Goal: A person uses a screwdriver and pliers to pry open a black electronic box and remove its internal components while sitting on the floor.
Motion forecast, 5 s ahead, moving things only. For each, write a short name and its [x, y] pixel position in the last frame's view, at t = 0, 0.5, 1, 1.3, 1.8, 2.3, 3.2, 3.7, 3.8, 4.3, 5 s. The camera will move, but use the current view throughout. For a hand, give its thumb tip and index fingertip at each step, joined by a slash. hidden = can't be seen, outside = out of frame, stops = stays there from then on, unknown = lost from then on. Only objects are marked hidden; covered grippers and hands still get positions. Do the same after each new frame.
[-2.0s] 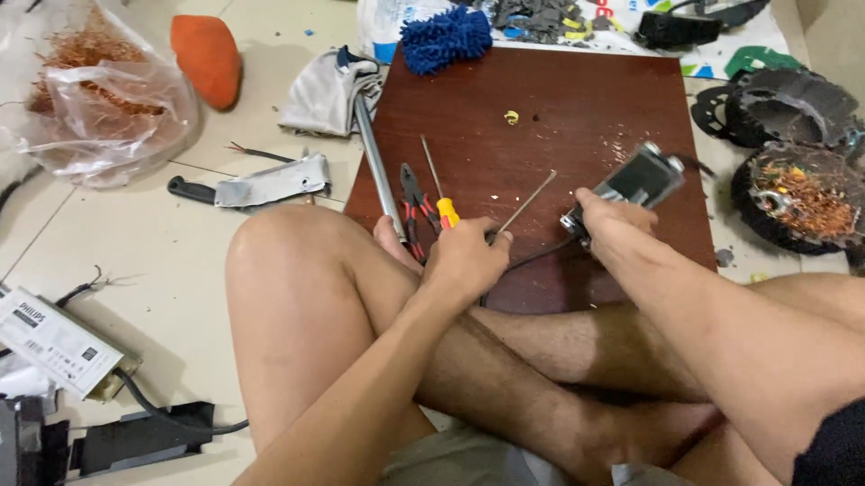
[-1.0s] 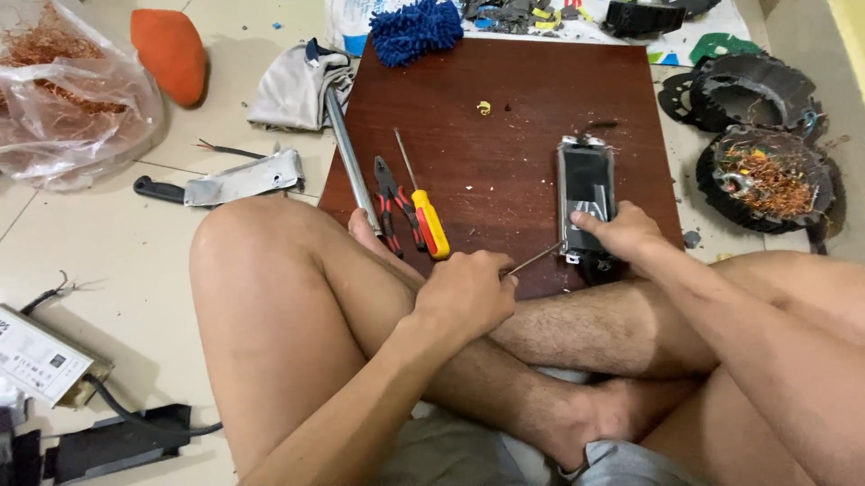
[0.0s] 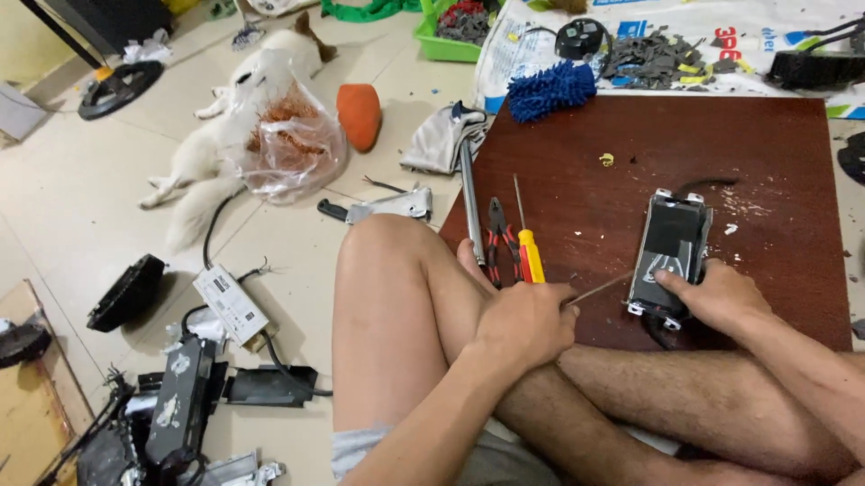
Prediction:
black electronic box with metal casing: [672, 257] [669, 251] [671, 251] [667, 249] [663, 248] [656, 241] [660, 247] stops
thin metal screwdriver: [573, 301] [587, 305] [583, 298] [573, 301] [580, 293] [601, 280] [569, 290] [604, 313] [598, 306] [587, 301] [577, 285]
left hand: [573, 309]/[570, 307] [578, 320]/[570, 319] [564, 314]/[571, 318] [565, 307]/[570, 310] [565, 291]/[568, 299] [587, 273]/[577, 275] [556, 281]/[571, 284] [572, 329]/[575, 339] [565, 322]/[567, 330] [561, 316]/[562, 315] [602, 271]/[592, 269]
right hand: [657, 269]/[688, 279] [654, 267]/[704, 259] [637, 276]/[696, 286] [649, 280]/[693, 289] [644, 277]/[694, 287] [634, 260]/[690, 268] [640, 261]/[699, 269] [633, 273]/[703, 276] [633, 273]/[703, 276] [636, 275]/[699, 271] [643, 273]/[704, 270]

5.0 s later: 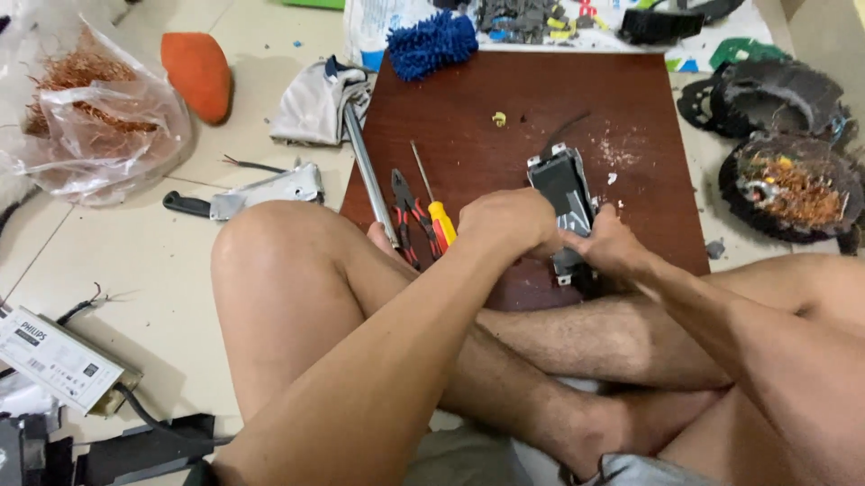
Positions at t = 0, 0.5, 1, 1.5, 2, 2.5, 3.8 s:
black electronic box with metal casing: [564, 212] [567, 212] [555, 215] [562, 221] [592, 237] [592, 232] [588, 224]
thin metal screwdriver: [508, 262] [499, 251] [532, 263] [530, 298] [500, 242] [499, 235] [498, 227]
left hand: [531, 245]/[516, 241] [480, 253]/[486, 259] [514, 251]/[505, 251] [526, 299]/[527, 303] [489, 257]/[494, 262] [484, 251]/[490, 257] [484, 235]/[497, 242]
right hand: [552, 235]/[597, 223] [546, 233]/[598, 224] [557, 218]/[587, 196] [568, 230]/[591, 205] [573, 237]/[598, 205] [545, 219]/[579, 192] [551, 201]/[572, 190]

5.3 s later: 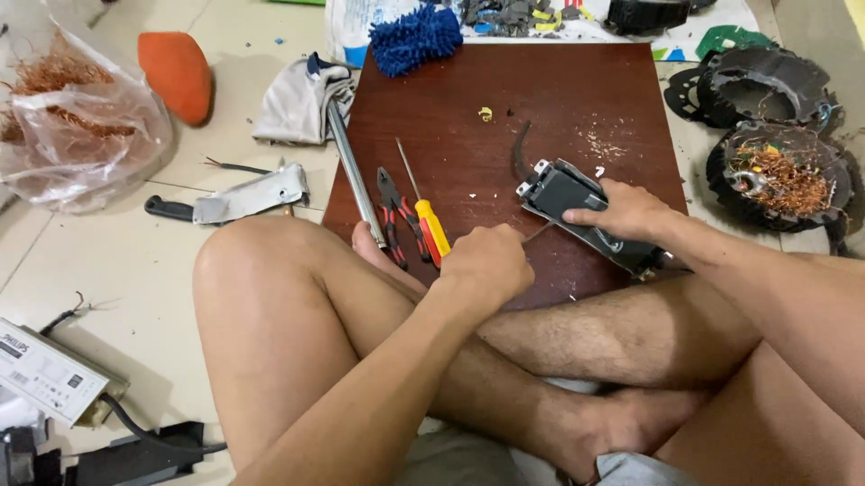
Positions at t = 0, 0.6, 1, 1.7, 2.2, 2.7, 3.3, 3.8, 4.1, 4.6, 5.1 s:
thin metal screwdriver: [526, 240] hidden hidden [530, 222] [544, 270] [539, 255] [553, 241] [563, 231] [536, 250] [552, 265] [552, 261]
left hand: [516, 259]/[512, 259] [538, 222]/[522, 223] [543, 205]/[538, 212] [519, 236]/[529, 237] [531, 293]/[541, 280] [531, 274]/[537, 263] [550, 232]/[547, 237] [542, 253]/[540, 261] [525, 262]/[539, 252] [539, 280]/[549, 270] [529, 272]/[527, 276]
right hand: [560, 214]/[594, 197] [561, 212]/[589, 191] [566, 190]/[597, 188] [566, 173]/[595, 177] [567, 194]/[601, 183] [587, 205]/[616, 199] [578, 209]/[603, 202] [590, 184]/[616, 191] [592, 180]/[615, 192] [580, 211]/[611, 202] [575, 219]/[605, 206]

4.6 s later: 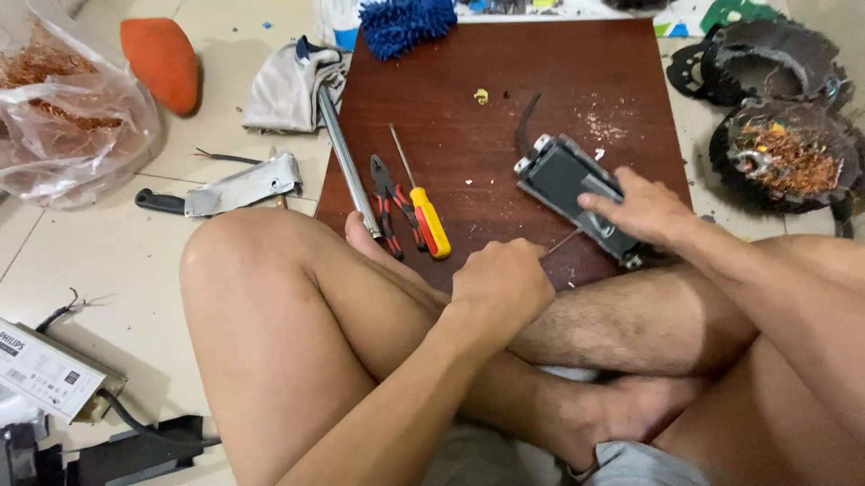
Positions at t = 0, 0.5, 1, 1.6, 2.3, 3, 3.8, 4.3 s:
black electronic box with metal casing: [584, 200] [573, 208] [573, 208] [578, 191] [590, 179] [580, 194] [564, 190] [585, 184]
thin metal screwdriver: [546, 254] [546, 250] [548, 239] [549, 227] [564, 209] [532, 254] [524, 252] [519, 252]
left hand: [532, 270]/[543, 259] [522, 262]/[521, 266] [566, 237]/[560, 248] [520, 252]/[521, 260] [548, 241]/[551, 231] [527, 270]/[541, 258] [547, 233]/[543, 237] [507, 268]/[518, 264]
right hand: [576, 198]/[607, 187] [570, 205]/[601, 192] [571, 203]/[599, 191] [574, 188]/[609, 176] [605, 149]/[621, 159] [569, 194]/[606, 202] [565, 186]/[601, 195] [581, 184]/[623, 196]

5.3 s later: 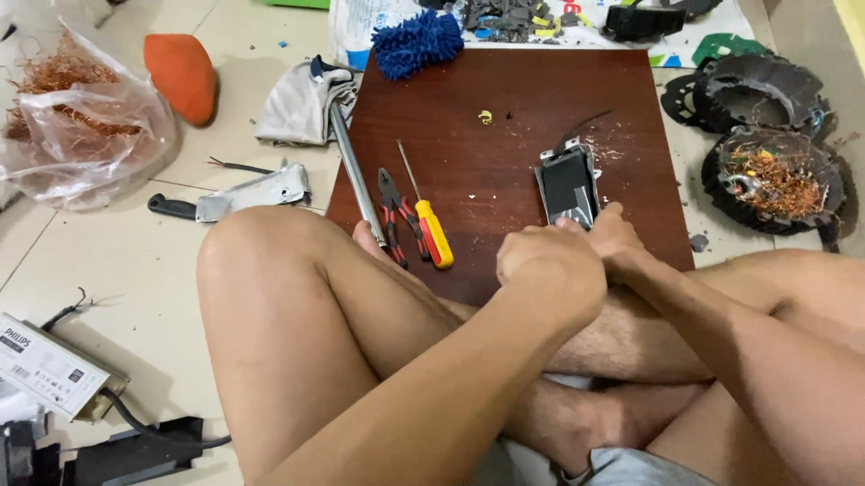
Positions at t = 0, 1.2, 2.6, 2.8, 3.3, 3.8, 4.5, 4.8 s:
black electronic box with metal casing: [569, 200] [569, 203] [570, 224] [560, 223] [554, 224] [550, 215] [541, 207] [544, 211]
thin metal screwdriver: hidden [533, 277] [528, 295] hidden hidden hidden hidden [517, 259]
left hand: [563, 281]/[559, 227] [516, 293]/[526, 290] [494, 308]/[500, 318] [496, 306]/[501, 313] [493, 285]/[498, 297] [534, 263]/[538, 245] [526, 266]/[528, 270] [491, 264]/[497, 272]
right hand: [555, 220]/[606, 218] [575, 203]/[615, 209] [547, 242]/[585, 237] [545, 238]/[589, 229] [543, 239]/[590, 226] [551, 214]/[586, 212] [544, 215]/[577, 208] [552, 209]/[583, 209]

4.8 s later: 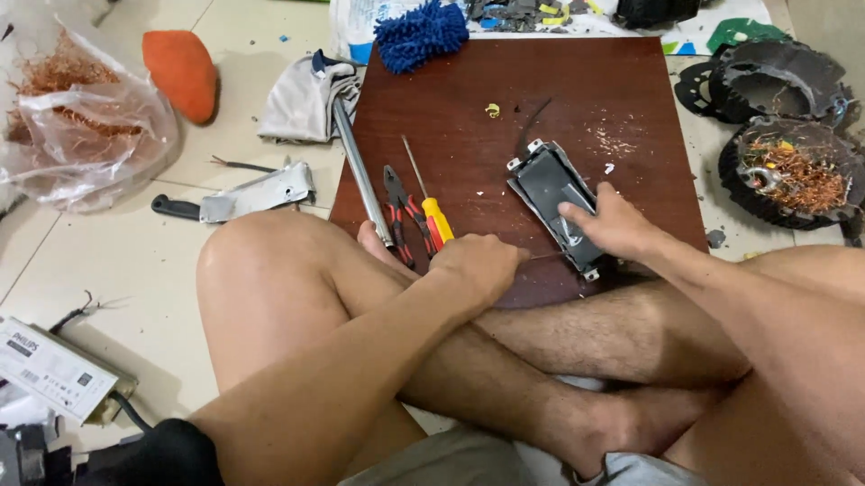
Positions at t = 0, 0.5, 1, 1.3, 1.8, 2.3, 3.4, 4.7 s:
black electronic box with metal casing: [558, 209] [567, 207] [570, 201] [573, 204] [595, 192] [595, 192] [595, 192] [563, 219]
thin metal screwdriver: [528, 258] [532, 257] [540, 258] [535, 273] [526, 275] [532, 276] [564, 301] [541, 268]
small dark gray fragment: hidden hidden hidden hidden hidden [631, 187] [629, 97] [629, 97]
left hand: [501, 263]/[508, 271] [504, 265]/[517, 268] [511, 282]/[533, 265] [518, 290]/[529, 281] [519, 283]/[525, 280] [524, 284]/[523, 284] [555, 308]/[544, 303] [550, 280]/[533, 283]
right hand: [564, 205]/[595, 204] [571, 201]/[602, 203] [576, 202]/[611, 207] [597, 206]/[614, 201] [581, 257]/[584, 231] [606, 209]/[634, 193] [605, 316]/[636, 309] [587, 252]/[639, 224]

